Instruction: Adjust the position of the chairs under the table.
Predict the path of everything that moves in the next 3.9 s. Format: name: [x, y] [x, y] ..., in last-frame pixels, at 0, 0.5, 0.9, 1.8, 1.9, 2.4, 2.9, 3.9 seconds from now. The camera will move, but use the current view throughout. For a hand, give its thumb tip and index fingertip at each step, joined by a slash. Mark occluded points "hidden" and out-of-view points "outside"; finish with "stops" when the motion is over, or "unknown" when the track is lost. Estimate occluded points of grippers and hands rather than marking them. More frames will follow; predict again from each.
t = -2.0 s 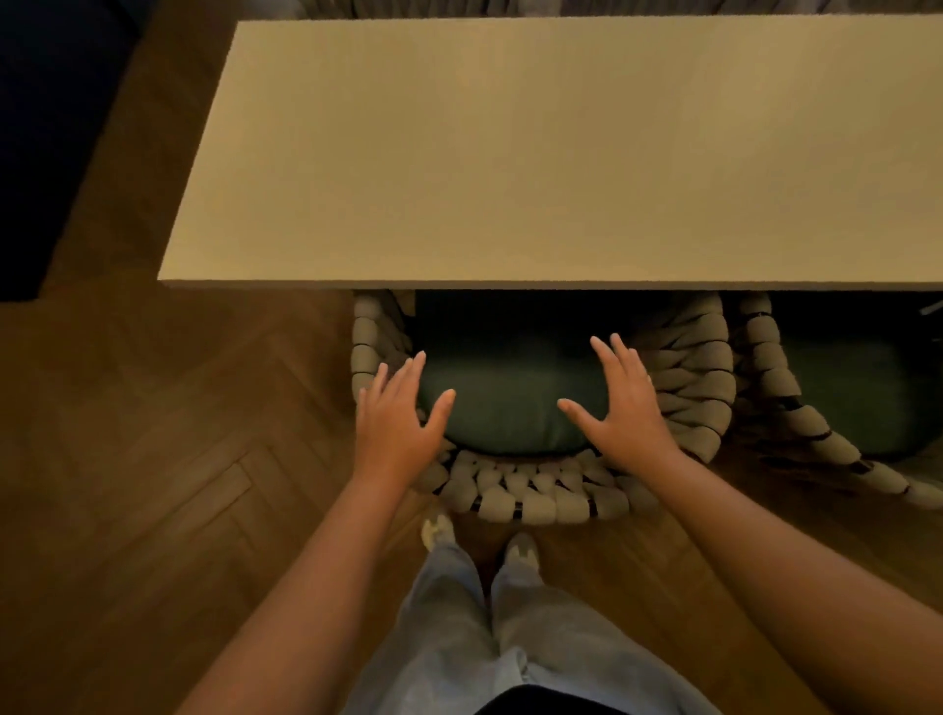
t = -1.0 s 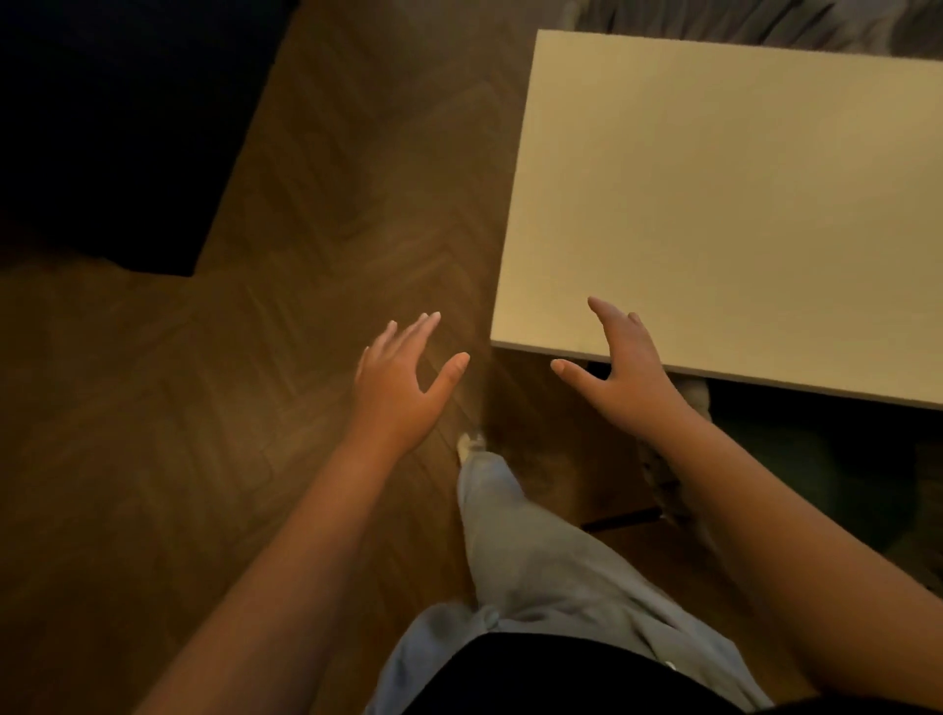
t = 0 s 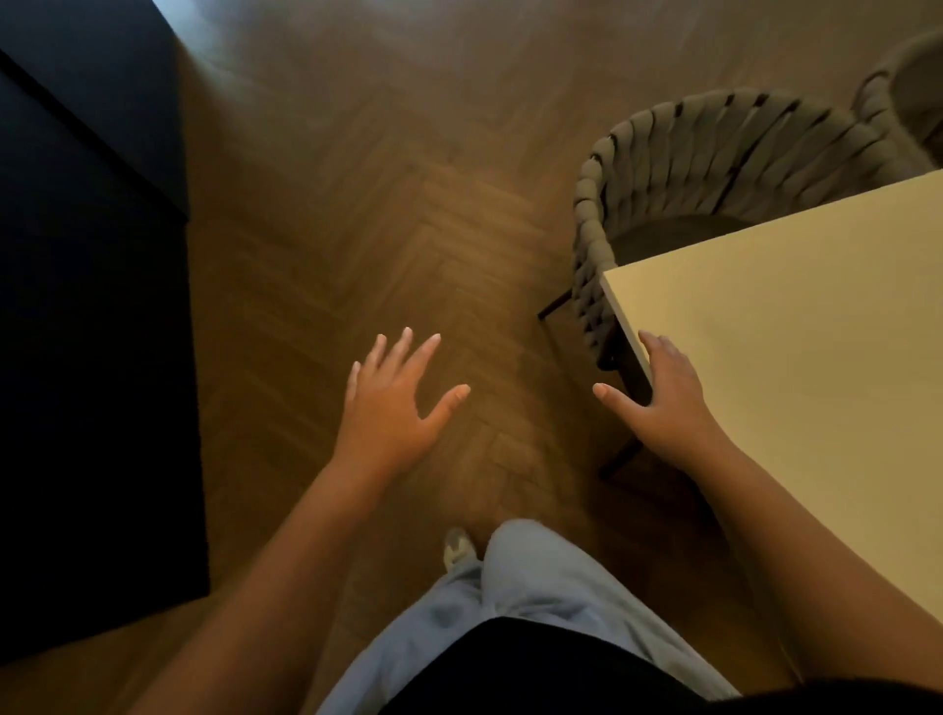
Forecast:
woven chair with gray-brown cushion: [722, 199] [722, 199] [722, 199] [722, 199] [722, 199] [722, 199] [721, 188] [724, 177]
left hand: [463, 383]/[436, 330] [466, 157]/[456, 143] [525, 45]/[527, 33] outside outside [793, 75]/[821, 91] [781, 108]/[810, 129] [795, 115]/[805, 134]
right hand: [595, 383]/[643, 328] [581, 187]/[630, 162] [610, 91]/[664, 81] [693, 62]/[740, 84] [704, 65]/[749, 87] [692, 124]/[699, 161] [661, 130]/[658, 157] [635, 147]/[598, 164]

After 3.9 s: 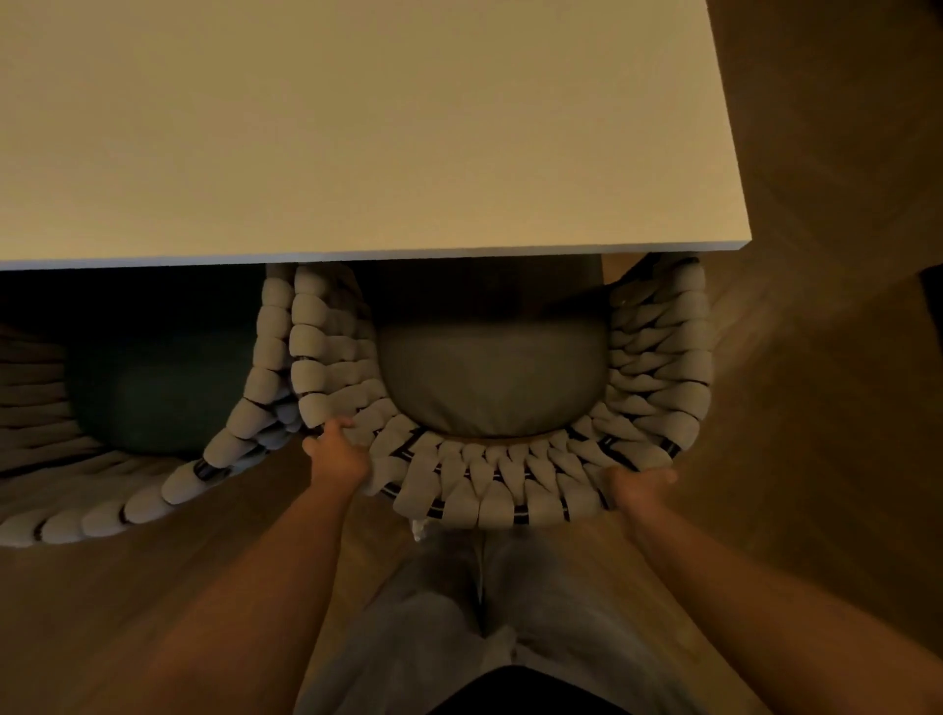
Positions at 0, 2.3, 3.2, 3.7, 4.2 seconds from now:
woven chair with gray-brown cushion: [497, 380] [302, 390] stops
woven chair with green cushion: [140, 398] [99, 387] [118, 383] stops
left hand: [356, 446]/[349, 421] outside outside outside outside
right hand: [602, 461]/[648, 461] [170, 444]/[224, 399] [183, 444]/[239, 405] [175, 434]/[231, 389] [177, 434]/[235, 389]

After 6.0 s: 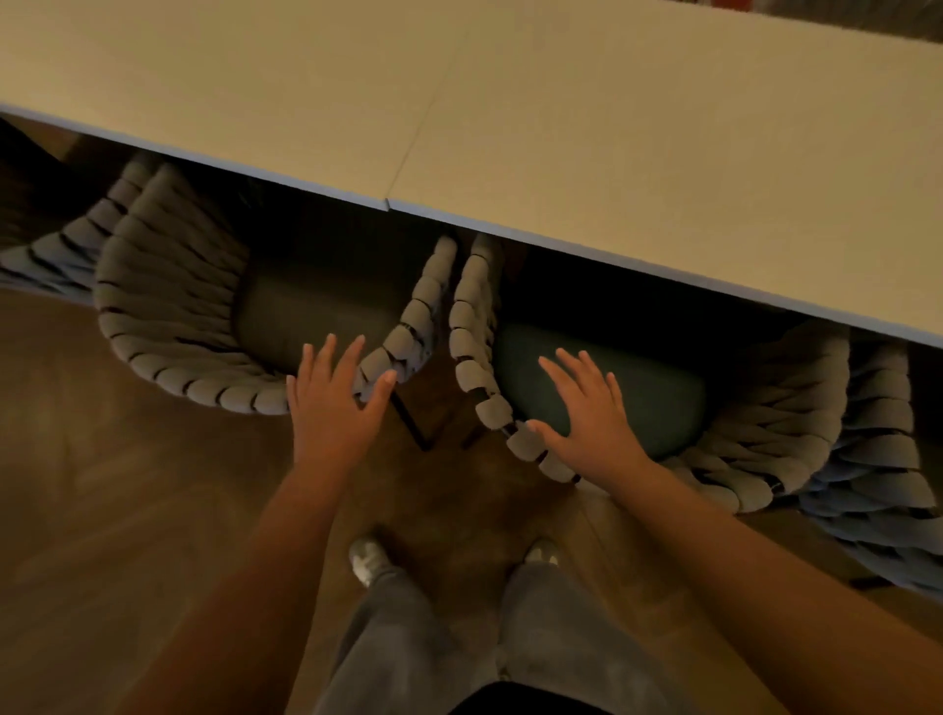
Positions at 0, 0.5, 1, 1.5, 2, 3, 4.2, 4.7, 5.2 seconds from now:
woven chair with gray-brown cushion: [287, 295] [287, 295] [287, 295] [291, 313] [299, 310] [302, 318] [328, 324] stops
left hand: [385, 371]/[357, 338] [123, 356]/[109, 324] [165, 285]/[164, 260] [126, 321]/[131, 291] [130, 297]/[136, 288] [121, 307]/[128, 296] [78, 230]/[69, 196] outside outside
right hand: [529, 414]/[543, 354] [304, 391]/[324, 335] [299, 335]/[321, 293] [303, 384]/[356, 354] [313, 381]/[356, 363] [305, 390]/[325, 383] [210, 287]/[254, 250] [13, 250]/[55, 211] outside

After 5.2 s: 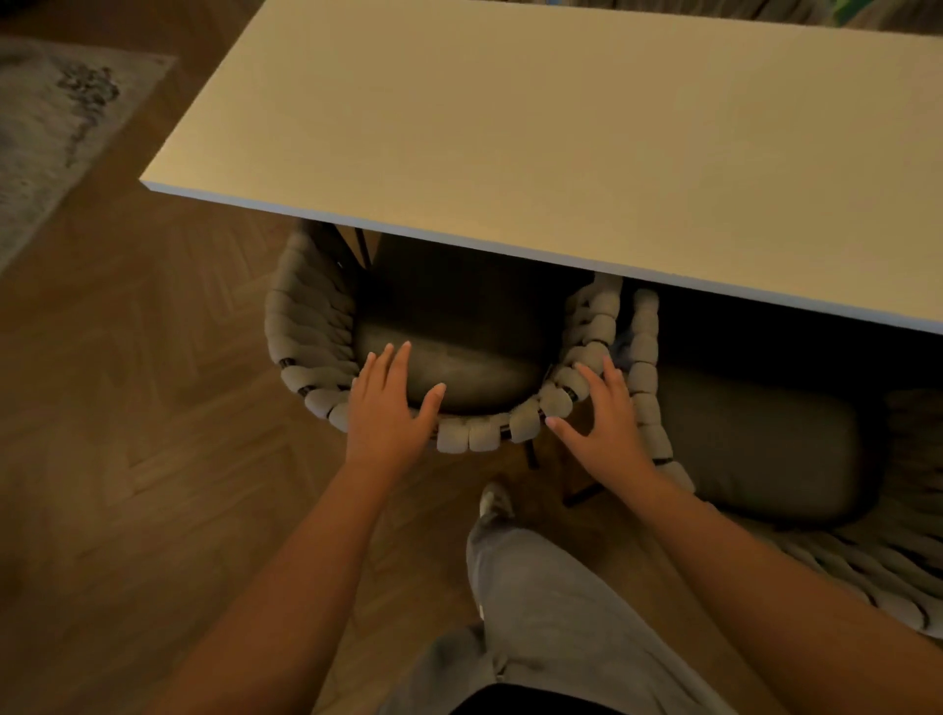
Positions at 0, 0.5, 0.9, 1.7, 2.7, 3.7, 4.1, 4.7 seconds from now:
woven chair with gray-brown cushion: [442, 339] [442, 339] [438, 359] [433, 376] [457, 381] stops
left hand: [437, 383]/[400, 342] [355, 354]/[329, 329] [309, 357]/[301, 346] [283, 355]/[294, 344] [312, 326]/[301, 297] [69, 243]/[75, 220] outside outside
right hand: [549, 414]/[578, 361] [532, 404]/[558, 367] [545, 401]/[565, 371] [518, 413]/[539, 383] [478, 375]/[511, 336] [211, 285]/[275, 212] [51, 173]/[74, 124] outside

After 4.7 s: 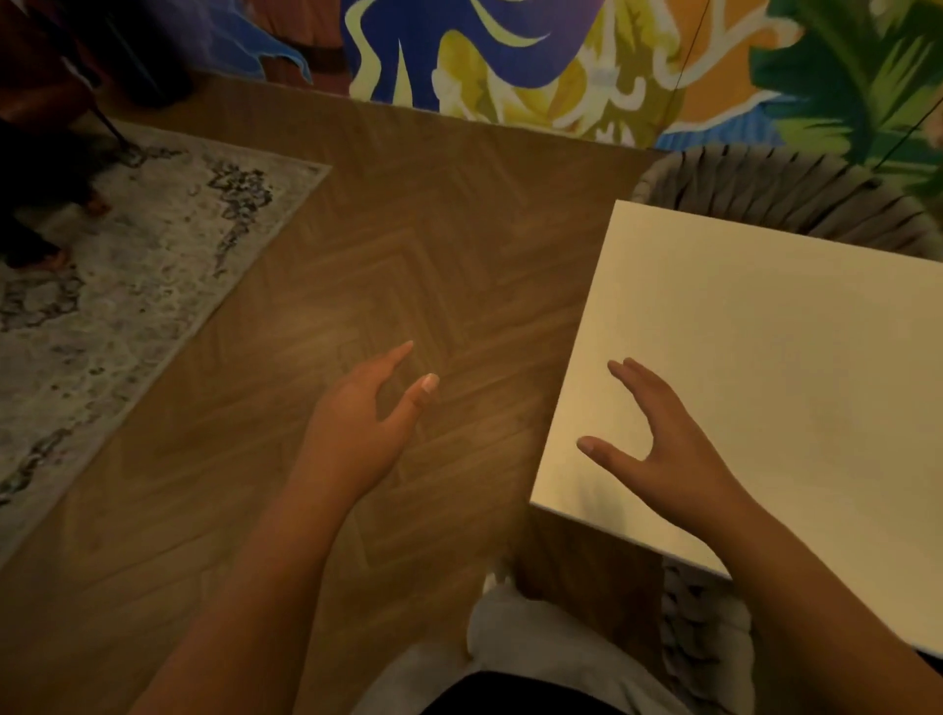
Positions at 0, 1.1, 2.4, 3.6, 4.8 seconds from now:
left hand: [440, 375]/[411, 338] [498, 52]/[504, 48] outside outside outside
right hand: [582, 439]/[609, 357] [566, 98]/[616, 83] outside/[811, 2] [933, 65]/outside [904, 175]/[876, 190]

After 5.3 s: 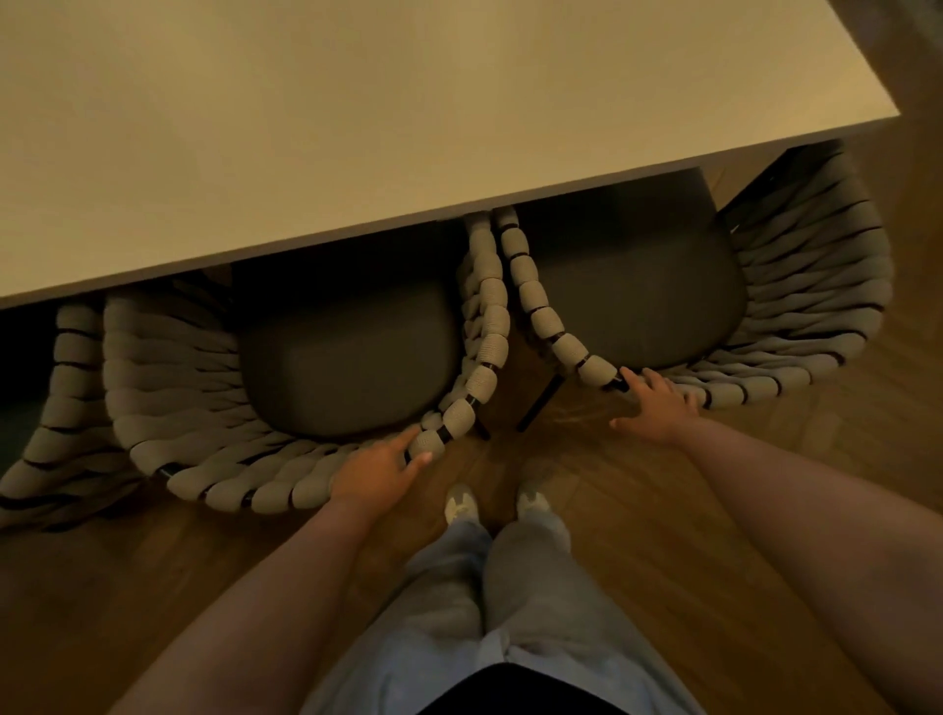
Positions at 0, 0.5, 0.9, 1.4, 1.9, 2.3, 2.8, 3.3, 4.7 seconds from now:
left hand: [427, 450]/[412, 418] [320, 444]/[286, 407] [144, 500]/[102, 460] outside outside outside outside outside outside
right hand: [609, 418]/[626, 363] [552, 398]/[578, 324] [443, 416]/[466, 334] [218, 487]/[247, 406] [104, 484]/[125, 408] [134, 492]/[167, 427] [105, 480]/[145, 418] outside outside

